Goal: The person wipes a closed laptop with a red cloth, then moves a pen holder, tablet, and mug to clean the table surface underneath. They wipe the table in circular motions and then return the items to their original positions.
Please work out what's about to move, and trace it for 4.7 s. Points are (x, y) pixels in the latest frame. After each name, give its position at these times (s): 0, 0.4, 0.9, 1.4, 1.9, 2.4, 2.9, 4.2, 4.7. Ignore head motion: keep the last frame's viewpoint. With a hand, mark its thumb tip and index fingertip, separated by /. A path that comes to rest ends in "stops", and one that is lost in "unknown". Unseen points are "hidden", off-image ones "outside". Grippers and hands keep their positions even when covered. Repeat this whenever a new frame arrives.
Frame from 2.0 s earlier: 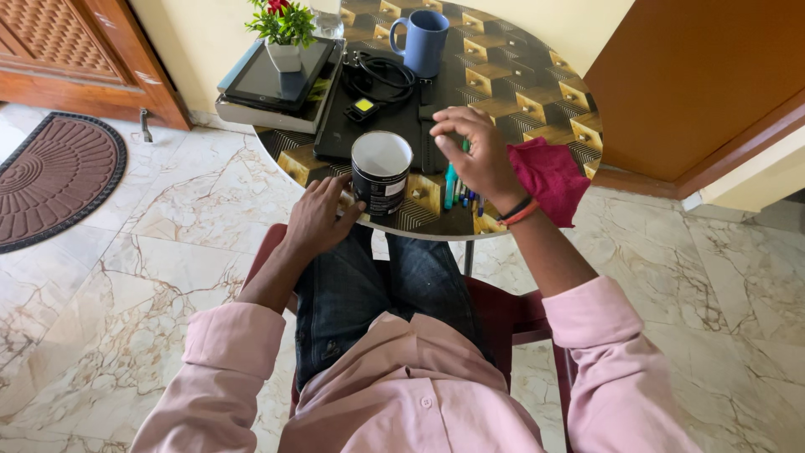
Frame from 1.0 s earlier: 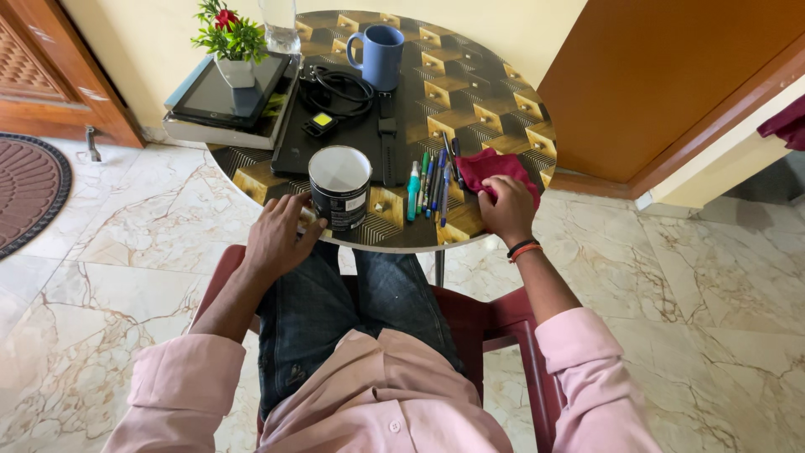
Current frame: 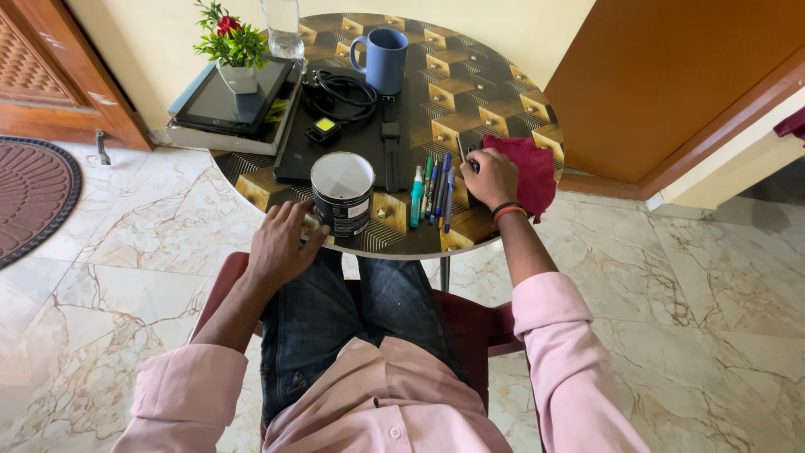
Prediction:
black and silver pen: (463, 154) (463, 154) (460, 153) (458, 157) (465, 166) (471, 197) (477, 192) (457, 196) (453, 207)
right hand: (466, 163)/(469, 160) (467, 165)/(472, 162) (462, 153)/(465, 139) (459, 164)/(469, 149) (463, 170)/(468, 148) (468, 200)/(474, 178) (470, 190)/(484, 165) (447, 167)/(459, 148) (443, 157)/(452, 146)

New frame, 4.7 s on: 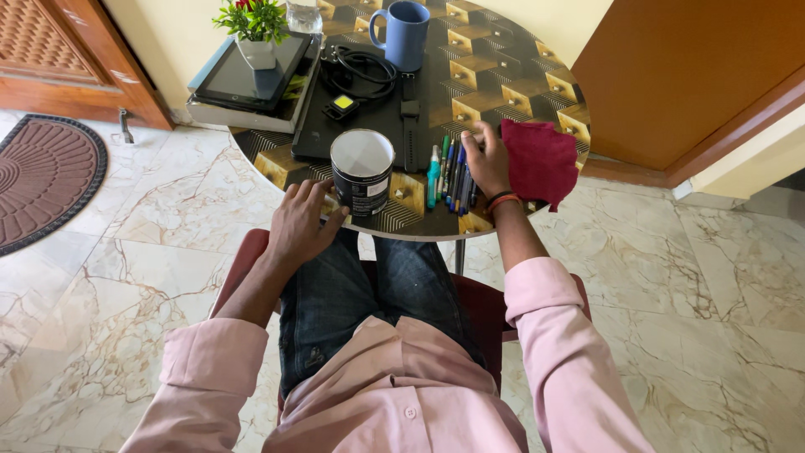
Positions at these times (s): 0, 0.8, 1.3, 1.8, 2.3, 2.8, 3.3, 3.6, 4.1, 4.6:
bunch of assorted pens: (450, 175) (453, 176) (452, 180) (453, 184) (449, 189) (446, 184) (444, 189) (442, 188) (441, 193) (449, 185)
left hand: (346, 210)/(330, 182) (348, 209)/(332, 181) (348, 209)/(332, 182) (347, 210)/(332, 182) (348, 209)/(332, 182) (350, 207)/(334, 179) (348, 206)/(334, 180) (345, 207)/(332, 181) (342, 212)/(323, 171) (449, 295)/(443, 247)
right hand: (464, 134)/(473, 123) (464, 118)/(463, 114) (451, 115)/(452, 112) (442, 119)/(449, 110) (436, 137)/(450, 111) (432, 170)/(450, 138) (428, 176)/(443, 147) (427, 173)/(444, 144) (430, 172)/(448, 146) (479, 137)/(472, 129)

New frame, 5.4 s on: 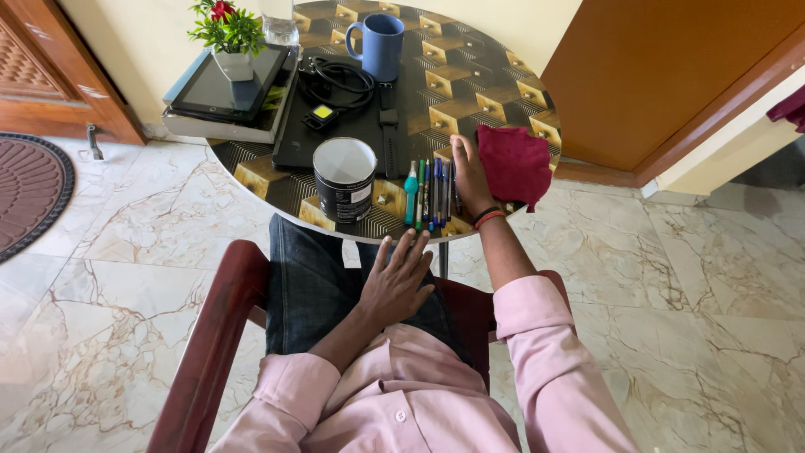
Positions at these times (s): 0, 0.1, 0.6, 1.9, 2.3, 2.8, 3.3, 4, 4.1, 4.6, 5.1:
left hand: (431, 290)/(428, 254) (432, 290)/(428, 255) (431, 290)/(427, 259) (435, 252)/(417, 211) (440, 243)/(419, 203) (438, 247)/(423, 205) (436, 248)/(424, 207) (433, 247)/(424, 207) (434, 246)/(425, 205) (436, 249)/(424, 206) (437, 253)/(423, 205)
right hand: (461, 141)/(452, 136) (463, 140)/(454, 137) (454, 144)/(450, 140) (456, 176)/(469, 157) (453, 185)/(471, 163) (438, 198)/(458, 175) (434, 203)/(457, 176) (429, 204)/(450, 176) (430, 204)/(450, 176) (436, 204)/(454, 177) (428, 208)/(453, 169)

